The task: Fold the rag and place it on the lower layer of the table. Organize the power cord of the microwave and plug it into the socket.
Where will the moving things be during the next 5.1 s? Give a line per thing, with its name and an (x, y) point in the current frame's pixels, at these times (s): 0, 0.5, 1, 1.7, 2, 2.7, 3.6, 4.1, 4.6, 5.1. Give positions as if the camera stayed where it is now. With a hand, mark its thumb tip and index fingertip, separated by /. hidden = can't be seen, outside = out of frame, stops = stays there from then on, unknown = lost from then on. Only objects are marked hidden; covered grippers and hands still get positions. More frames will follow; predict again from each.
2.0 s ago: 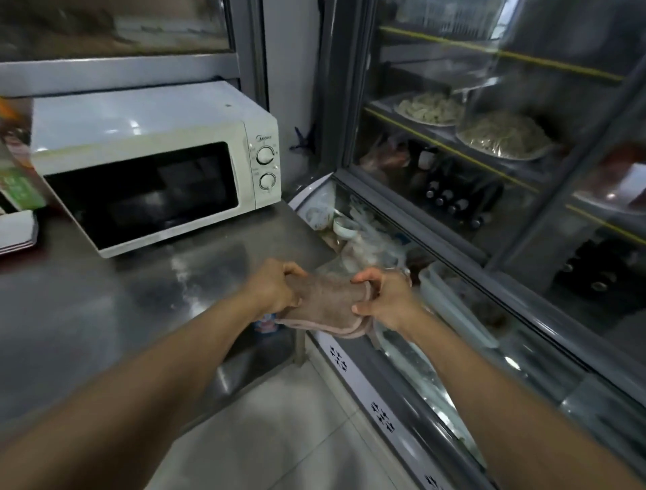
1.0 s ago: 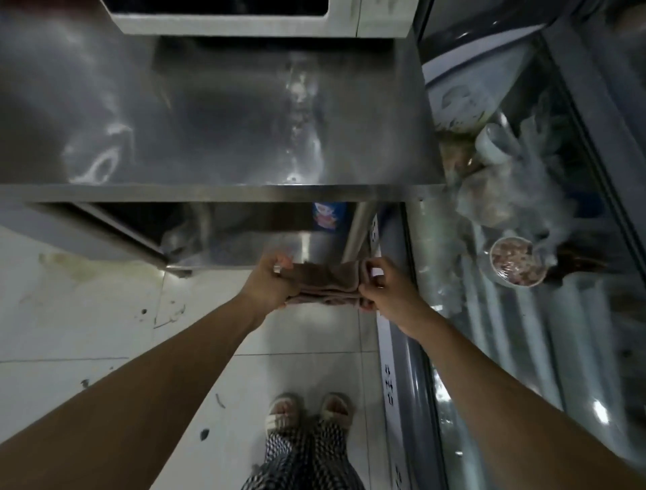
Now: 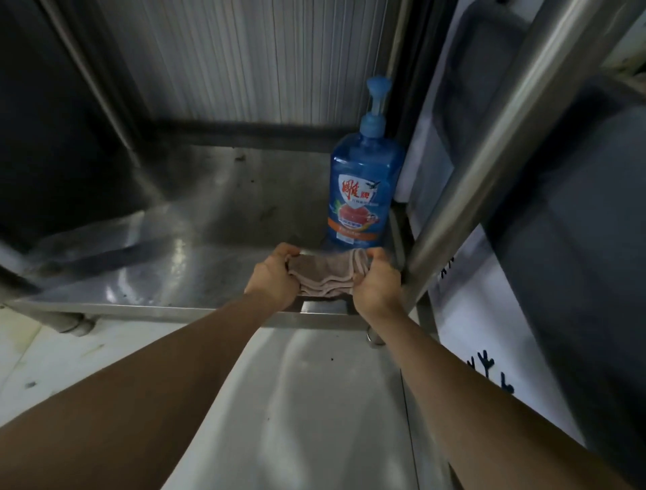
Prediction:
brown folded rag: (327, 273) (326, 228) hidden hidden hidden hidden hidden hidden hidden hidden
left hand: (289, 273)/(298, 252) (292, 310)/(290, 278) (252, 256)/(276, 136) unknown
right hand: (359, 272)/(366, 254) (338, 303)/(355, 264) (526, 280)/(452, 129) unknown

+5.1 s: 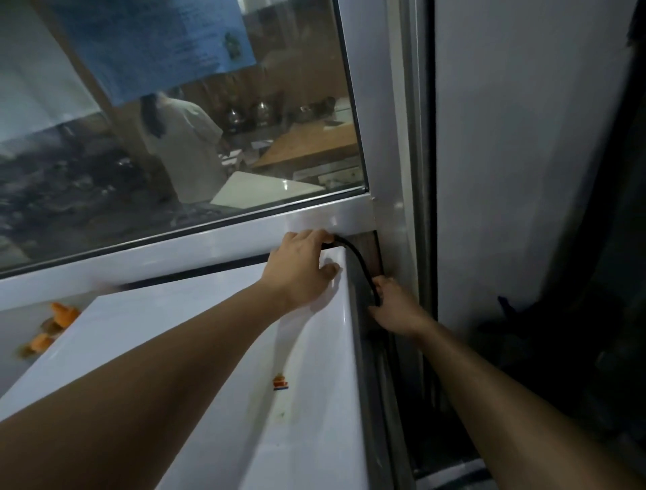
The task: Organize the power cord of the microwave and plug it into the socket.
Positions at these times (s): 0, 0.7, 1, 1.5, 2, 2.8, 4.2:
black microwave power cord: (361, 263) (405, 238) (403, 233) (423, 217) (446, 161) hidden hidden
left hand: (338, 259)/(333, 233) (380, 241)/(386, 216) (382, 232)/(379, 232) (348, 207)/(345, 214) (416, 149)/(422, 153) outside (409, 55)/(409, 56)
right hand: (368, 306)/(366, 291) (423, 245)/(420, 247) (417, 245)/(413, 238) (490, 260)/(495, 270) (470, 185)/(468, 193) (624, 41)/(638, 74) unknown

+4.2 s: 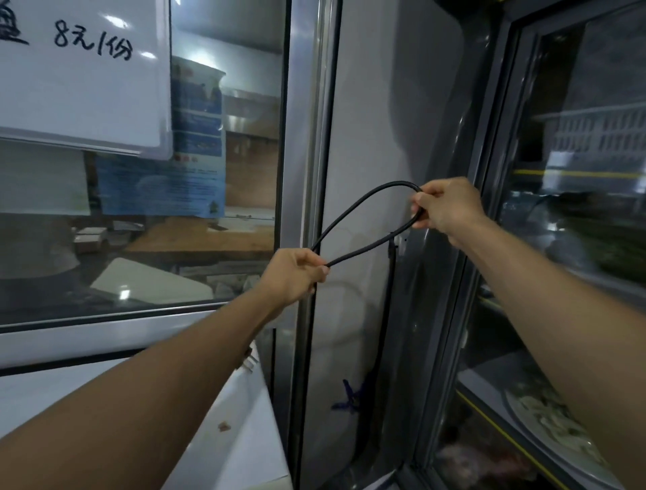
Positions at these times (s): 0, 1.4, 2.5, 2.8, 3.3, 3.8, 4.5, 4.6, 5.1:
black microwave power cord: (371, 217) (355, 272) (297, 322) (290, 304) (295, 315) (290, 316) (276, 316) (273, 319) (270, 331)
left hand: (325, 269)/(325, 271) (299, 278)/(298, 275) (273, 300)/(269, 295) (272, 304)/(267, 296) (259, 314)/(256, 309) (258, 316)/(259, 308) (241, 316)/(244, 305) (238, 318)/(243, 308) (231, 328)/(236, 317)
right hand: (417, 194)/(410, 200) (372, 252)/(369, 242) (287, 310)/(307, 301) (295, 304)/(298, 309) (293, 322)/(299, 327) (290, 325)/(293, 332) (273, 331)/(271, 332) (269, 338)/(269, 339) (277, 361)/(275, 368)

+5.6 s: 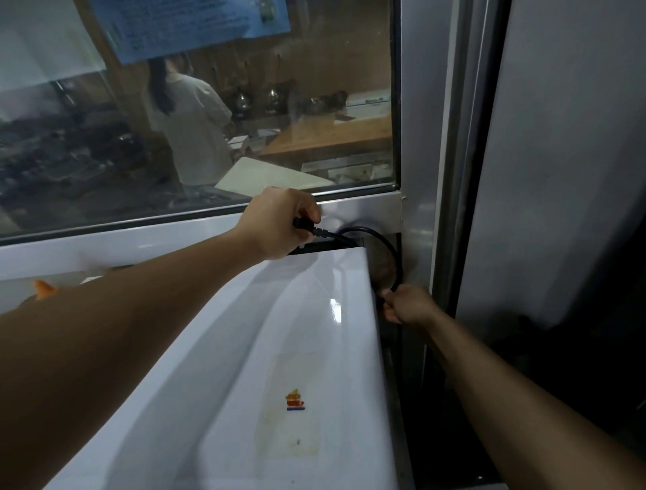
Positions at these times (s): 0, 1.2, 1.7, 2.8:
left hand: (307, 234)/(316, 220) (301, 249)/(297, 236) (294, 246)/(291, 239) (284, 243)/(300, 230)
right hand: (384, 294)/(384, 303) (387, 272)/(392, 289) (381, 268)/(385, 290) (397, 284)/(395, 276)

